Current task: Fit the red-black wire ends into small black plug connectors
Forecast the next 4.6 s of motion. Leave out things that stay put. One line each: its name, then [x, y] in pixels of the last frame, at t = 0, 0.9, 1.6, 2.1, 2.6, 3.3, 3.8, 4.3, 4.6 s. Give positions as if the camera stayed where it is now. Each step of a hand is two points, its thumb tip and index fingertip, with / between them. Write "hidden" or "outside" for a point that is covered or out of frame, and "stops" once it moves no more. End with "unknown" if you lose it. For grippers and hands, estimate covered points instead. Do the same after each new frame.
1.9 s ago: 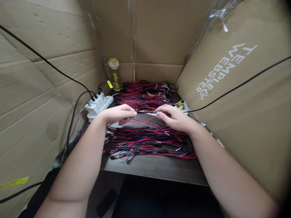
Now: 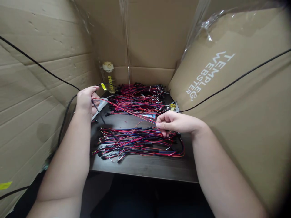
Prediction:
red, blue and orange wire harness with black connectors: [125, 111] [122, 117] [122, 120] [122, 115] [123, 111] [123, 113] [123, 110] [123, 108] [125, 107]
left hand: [98, 89]/[98, 89] [103, 91]/[104, 90] [99, 90]/[101, 90] [101, 90]/[101, 90] [103, 92]/[104, 92] [105, 94]/[106, 95] [107, 95]/[107, 95] [107, 97]/[110, 97] [112, 97]/[116, 101]
right hand: [155, 127]/[161, 130] [150, 133]/[148, 131] [152, 134]/[153, 137] [153, 126]/[156, 130] [148, 119]/[150, 123] [145, 128]/[146, 131] [143, 126]/[142, 123] [143, 122]/[142, 124] [140, 126]/[141, 127]

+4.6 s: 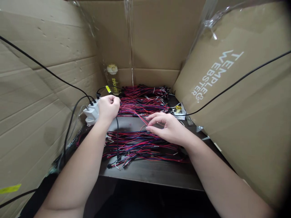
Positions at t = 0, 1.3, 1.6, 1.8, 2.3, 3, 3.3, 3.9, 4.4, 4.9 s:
red, blue and orange wire harness with black connectors: [130, 109] [139, 97] [170, 129] [166, 132] [156, 109] [150, 123] [150, 128] [146, 121] [146, 116] [147, 118]
left hand: [116, 99]/[120, 103] [117, 82]/[125, 103] [163, 121]/[162, 141] [165, 126]/[158, 142] [144, 93]/[144, 109] [140, 121]/[138, 125] [142, 126]/[139, 129] [141, 111]/[145, 119] [138, 115]/[143, 114] [145, 117]/[149, 118]
right hand: [146, 128]/[147, 130] [159, 122]/[160, 124] unknown

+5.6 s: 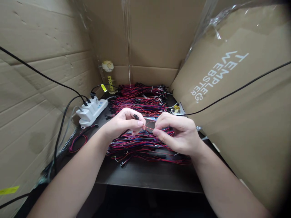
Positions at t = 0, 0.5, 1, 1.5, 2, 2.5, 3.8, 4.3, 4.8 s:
red, blue and orange wire harness with black connectors: [149, 130] [149, 133] [149, 136] [149, 136] [150, 136] [151, 136] [150, 135] [151, 131] [153, 131]
left hand: [145, 124]/[144, 129] [147, 127]/[143, 132] [150, 132]/[147, 137] [148, 135]/[146, 138] [149, 133]/[147, 136] [151, 134]/[145, 138] [149, 133]/[143, 136] [149, 129]/[142, 134] [150, 129]/[145, 134]
right hand: [154, 132]/[156, 136] [153, 133]/[156, 137] [150, 135]/[153, 137] [151, 134]/[153, 137] [152, 134]/[155, 137] [153, 135]/[155, 138] [154, 133]/[156, 137] [157, 132]/[152, 130] [154, 130]/[154, 128]

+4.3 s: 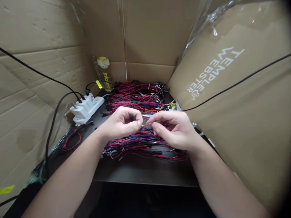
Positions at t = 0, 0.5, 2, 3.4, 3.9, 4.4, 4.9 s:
left hand: [144, 126]/[137, 130] [145, 126]/[140, 130] [148, 126]/[142, 132] [138, 127]/[142, 128] [140, 124]/[140, 126] [139, 122]/[140, 123] [137, 121]/[139, 121]
right hand: [153, 128]/[147, 127] [149, 126]/[149, 124] [149, 126]/[149, 128] [145, 125]/[144, 126] [146, 127]/[149, 128] [146, 124]/[145, 126] [144, 123]/[142, 120]

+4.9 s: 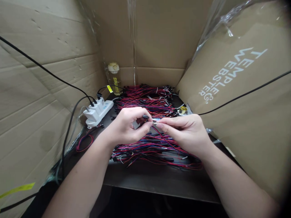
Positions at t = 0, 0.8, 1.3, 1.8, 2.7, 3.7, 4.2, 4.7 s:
red, blue and orange wire harness with black connectors: [155, 127] [155, 128] [154, 127] [156, 125] [139, 103] [139, 108] [142, 105] [131, 114]
left hand: [148, 125]/[150, 126] [149, 125]/[152, 126] [146, 127]/[153, 126] [147, 118]/[150, 119] [104, 84]/[110, 89] [102, 88]/[105, 91] [104, 91]/[108, 94] [100, 94]/[103, 95]
right hand: [156, 127]/[153, 124] [158, 127]/[155, 129] [156, 128]/[153, 131] [160, 123]/[156, 120] [168, 117]/[168, 130] [168, 130]/[169, 133] [182, 117]/[175, 115] [178, 129]/[170, 128]

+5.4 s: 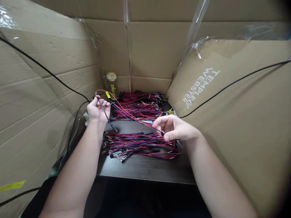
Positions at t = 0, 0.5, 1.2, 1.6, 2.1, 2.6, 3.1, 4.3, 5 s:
red, blue and orange wire harness with black connectors: [127, 114] [134, 129] [150, 149] [152, 116] [140, 117] [139, 120] [137, 119] [138, 117] [133, 119]
left hand: [97, 94]/[99, 97] [115, 95]/[116, 99] [150, 119]/[157, 117] [135, 131]/[136, 136] [116, 116]/[117, 117] [114, 121]/[115, 119] [116, 119]/[113, 114] [119, 119]/[109, 112] [115, 110]/[110, 112]
right hand: [165, 142]/[154, 128] [168, 164]/[149, 161] [152, 118]/[153, 124] [185, 94]/[184, 106] [161, 110]/[162, 114] [160, 110]/[163, 116] [157, 115]/[166, 120] [162, 111]/[164, 111] [149, 126]/[146, 121]

